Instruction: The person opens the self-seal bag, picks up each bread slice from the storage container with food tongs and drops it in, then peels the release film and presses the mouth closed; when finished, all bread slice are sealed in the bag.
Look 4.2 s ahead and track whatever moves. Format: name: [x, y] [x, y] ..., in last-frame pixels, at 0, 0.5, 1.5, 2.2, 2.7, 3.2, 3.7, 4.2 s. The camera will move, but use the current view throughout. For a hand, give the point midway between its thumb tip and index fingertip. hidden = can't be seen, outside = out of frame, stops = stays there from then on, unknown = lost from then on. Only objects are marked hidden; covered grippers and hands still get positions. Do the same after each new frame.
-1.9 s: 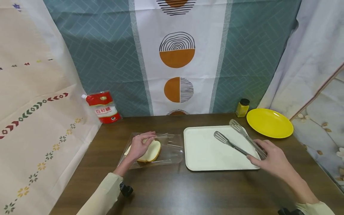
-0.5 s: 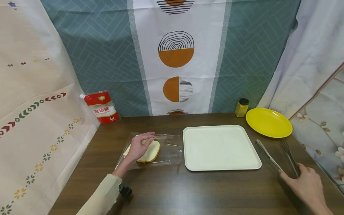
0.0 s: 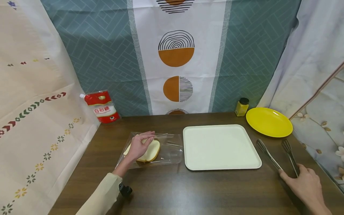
left hand: [153, 137] [152, 137] [153, 137] [153, 137] [154, 136] [168, 130] [173, 139] [171, 134]

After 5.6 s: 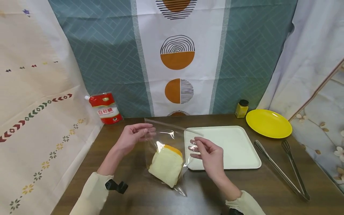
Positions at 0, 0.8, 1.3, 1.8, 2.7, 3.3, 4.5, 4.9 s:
clear self-seal bag with bread slices: [170, 155] [186, 158] [192, 164] [194, 165] [197, 167] stops
thin release film strip: [174, 126] [187, 126] [193, 134] [195, 136] [204, 142] [206, 143] [209, 143] [210, 141]
left hand: [149, 128] [156, 139] [164, 149] [166, 150] [172, 152] [174, 153] [179, 155] [176, 151]
right hand: [193, 141] [215, 135] [221, 144] [225, 145] [189, 153] [170, 148] [178, 144] [187, 135]

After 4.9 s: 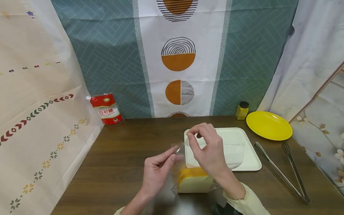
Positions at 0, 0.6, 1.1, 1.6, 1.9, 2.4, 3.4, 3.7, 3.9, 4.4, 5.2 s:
thin release film strip: [210, 142] [205, 137] [215, 134] [228, 130] [238, 128] [249, 128] [266, 129] [270, 129] [273, 133] [273, 149] [262, 178]
right hand: [187, 135] [209, 124] [234, 117] [254, 114] [264, 112] [281, 112] [310, 113] [318, 114] [324, 116] [304, 134] [263, 173]

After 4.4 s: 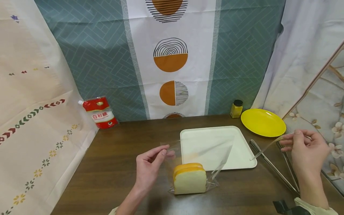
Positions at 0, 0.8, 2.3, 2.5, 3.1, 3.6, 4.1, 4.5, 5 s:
thin release film strip: [267, 147] [257, 176] [252, 179] stops
right hand: [296, 130] [258, 171] [225, 144] [223, 144] [225, 144] [226, 147] [228, 148] stops

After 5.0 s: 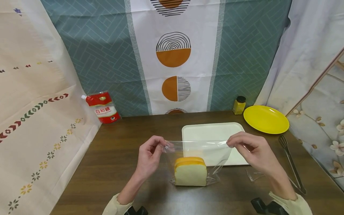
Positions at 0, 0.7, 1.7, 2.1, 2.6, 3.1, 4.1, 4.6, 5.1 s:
left hand: [164, 144] [164, 144] [162, 144] [169, 147] [168, 144] [170, 142] [171, 151] stops
right hand: [231, 146] [227, 148] [229, 149] [229, 148] [229, 146] [207, 144] [179, 153] [195, 153] [207, 153]

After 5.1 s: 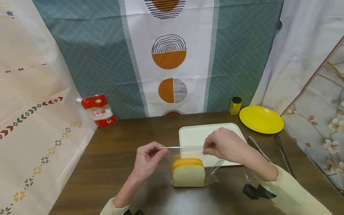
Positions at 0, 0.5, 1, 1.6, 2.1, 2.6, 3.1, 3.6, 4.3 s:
clear self-seal bag with bread slices: [191, 164] [190, 165] [191, 164] [187, 164] [170, 162] [151, 160] [151, 148] [153, 145] [155, 144]
left hand: [166, 152] [164, 152] [165, 152] [160, 152] [140, 150] [120, 146] [125, 129] [130, 122] [133, 121]
right hand: [203, 154] [213, 153] [221, 153] [222, 153] [202, 149] [180, 146] [173, 129] [173, 123] [173, 121]

